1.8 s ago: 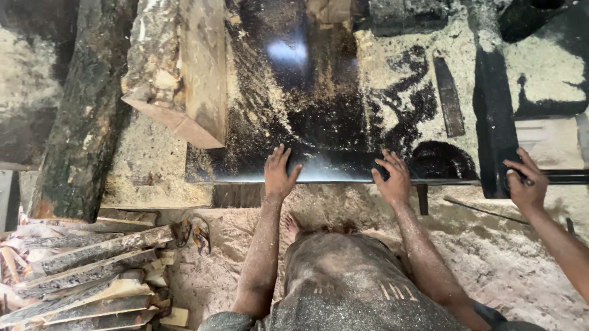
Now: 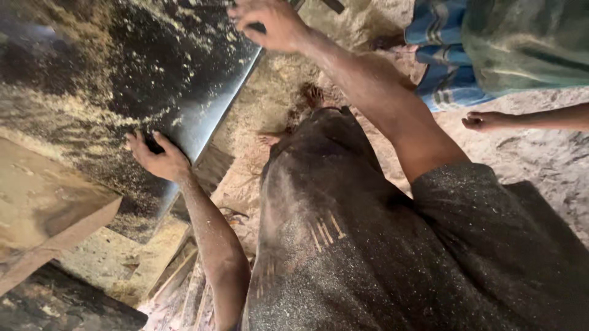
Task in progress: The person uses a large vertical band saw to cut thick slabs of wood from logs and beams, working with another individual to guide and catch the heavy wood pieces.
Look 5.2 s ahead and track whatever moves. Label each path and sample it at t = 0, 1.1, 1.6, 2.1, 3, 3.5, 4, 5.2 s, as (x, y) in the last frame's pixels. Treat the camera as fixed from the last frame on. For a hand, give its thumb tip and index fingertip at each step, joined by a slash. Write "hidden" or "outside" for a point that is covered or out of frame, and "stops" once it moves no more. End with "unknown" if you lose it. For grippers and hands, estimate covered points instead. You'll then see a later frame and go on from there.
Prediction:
left hand: (154, 130)/(138, 129) (168, 138)/(160, 134) (173, 150)/(167, 144) (174, 147)/(169, 143) (90, 90)/(51, 92) outside outside outside
right hand: (243, 32)/(238, 27) (266, 54)/(260, 38) unknown

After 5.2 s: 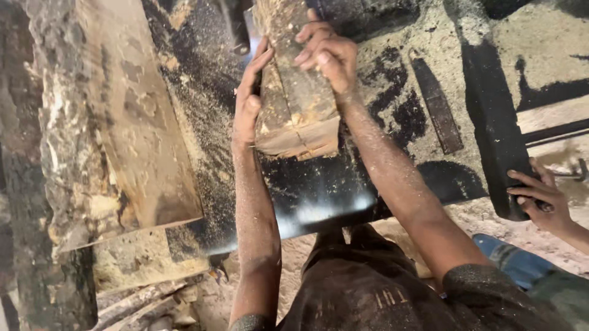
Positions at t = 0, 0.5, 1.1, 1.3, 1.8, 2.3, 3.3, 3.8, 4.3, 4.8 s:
thick sawn log slab: (293, 78) (314, 94) (303, 101) (296, 106) (303, 93) (292, 112) (314, 103) (324, 110) (331, 138) (333, 184)
left hand: (255, 100)/(270, 53) (284, 107)/(287, 66) (267, 122)/(272, 79) (262, 134)/(276, 95) (268, 138)/(279, 98) (264, 149)/(273, 110) (317, 150)/(274, 114) (322, 161)/(278, 127) (337, 200)/(293, 165) (341, 274)/(299, 241)
right hand: (319, 53)/(308, 66) (344, 55)/(339, 65) (329, 71)/(324, 82) (319, 93)/(313, 101) (315, 106)/(308, 114) (320, 105)/(311, 108) (335, 70)/(330, 80) (342, 84)/(342, 96) (357, 123)/(352, 134) (355, 196)/(352, 206)

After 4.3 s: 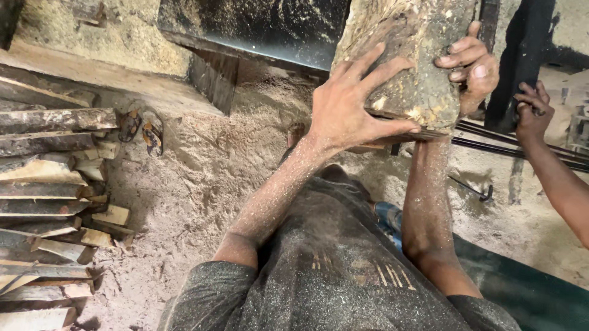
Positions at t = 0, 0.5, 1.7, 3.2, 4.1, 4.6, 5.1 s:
thick sawn log slab: (405, 60) (376, 108) (369, 130) stops
bark-covered offcut slab: hidden (338, 112) (241, 151) outside outside outside outside
left hand: (414, 132)/(407, 64) (365, 198)/(354, 147) (149, 180)/(155, 163) outside outside outside outside
right hand: (485, 68)/(459, 76) (425, 138)/(406, 145) (286, 225)/(297, 218) outside outside outside (216, 173)/(219, 166)

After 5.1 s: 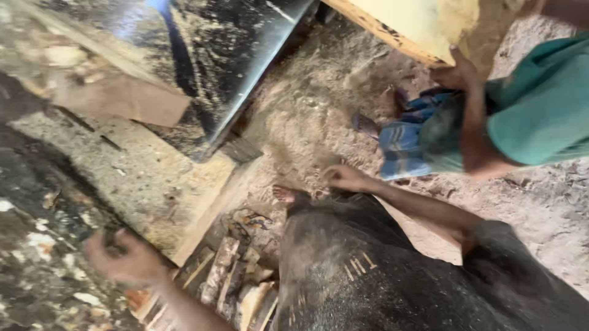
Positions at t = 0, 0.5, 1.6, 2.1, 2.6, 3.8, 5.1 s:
left hand: (121, 235)/(106, 236) (294, 124)/(291, 117) (321, 141)/(314, 136) (334, 188)/(328, 181) (377, 209)/(371, 202) (437, 196)/(427, 196) (341, 113)/(337, 113)
right hand: (325, 183)/(322, 175) (373, 131)/(365, 127) (388, 142)/(388, 135) (391, 150)/(391, 142) (431, 169)/(427, 160) (455, 107)/(447, 101) (329, 33)/(326, 32)

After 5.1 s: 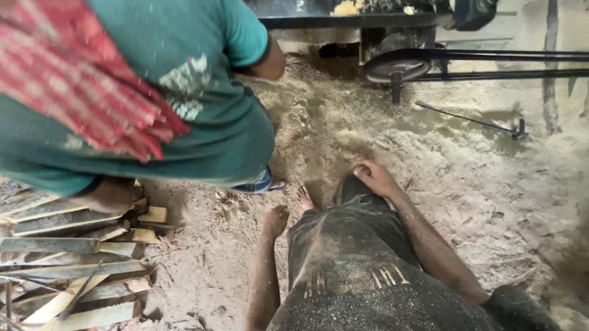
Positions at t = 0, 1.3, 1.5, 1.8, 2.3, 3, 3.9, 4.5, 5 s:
left hand: (290, 210)/(288, 204) outside unknown
right hand: (355, 173)/(355, 165) outside outside outside outside outside outside outside outside

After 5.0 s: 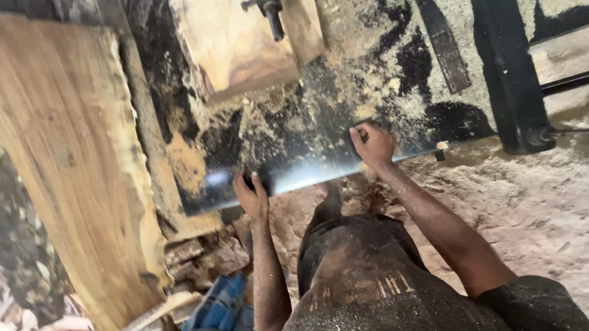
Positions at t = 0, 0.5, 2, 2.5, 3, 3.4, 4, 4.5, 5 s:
wide beam with bark edge: (239, 41) (250, 17) (227, 52) (232, 54) (231, 60) (235, 65) (230, 65) (235, 71) (234, 69)
left hand: (254, 173)/(242, 168) (210, 40)/(192, 54) (224, 98)/(182, 103) (224, 103)/(185, 108) (224, 108)/(187, 113) (225, 114)/(189, 118) (223, 140)/(189, 133) (226, 147)/(194, 141) (230, 151)/(198, 144)
right hand: (351, 130)/(356, 130) (316, 51)/(316, 54) (282, 98)/(300, 89) (284, 104)/(301, 95) (283, 111)/(301, 101) (285, 120)/(302, 109) (287, 133)/(303, 124) (284, 137)/(297, 126) (289, 138)/(299, 129)

